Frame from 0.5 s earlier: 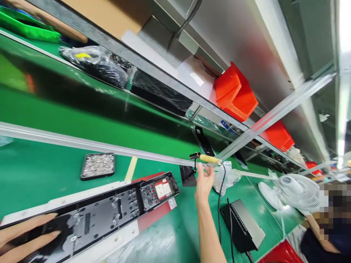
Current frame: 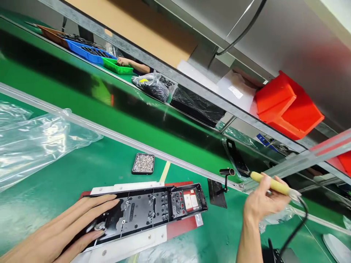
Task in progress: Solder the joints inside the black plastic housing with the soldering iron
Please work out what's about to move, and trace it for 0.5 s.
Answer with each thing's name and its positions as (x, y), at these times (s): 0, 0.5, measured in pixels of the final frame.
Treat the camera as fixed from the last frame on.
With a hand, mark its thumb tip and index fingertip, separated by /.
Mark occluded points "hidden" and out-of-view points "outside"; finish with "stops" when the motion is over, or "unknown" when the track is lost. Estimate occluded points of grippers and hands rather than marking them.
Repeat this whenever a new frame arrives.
yellow-handled soldering iron: (269, 183) (237, 170)
right hand: (263, 173)/(270, 180) (245, 159)/(248, 164)

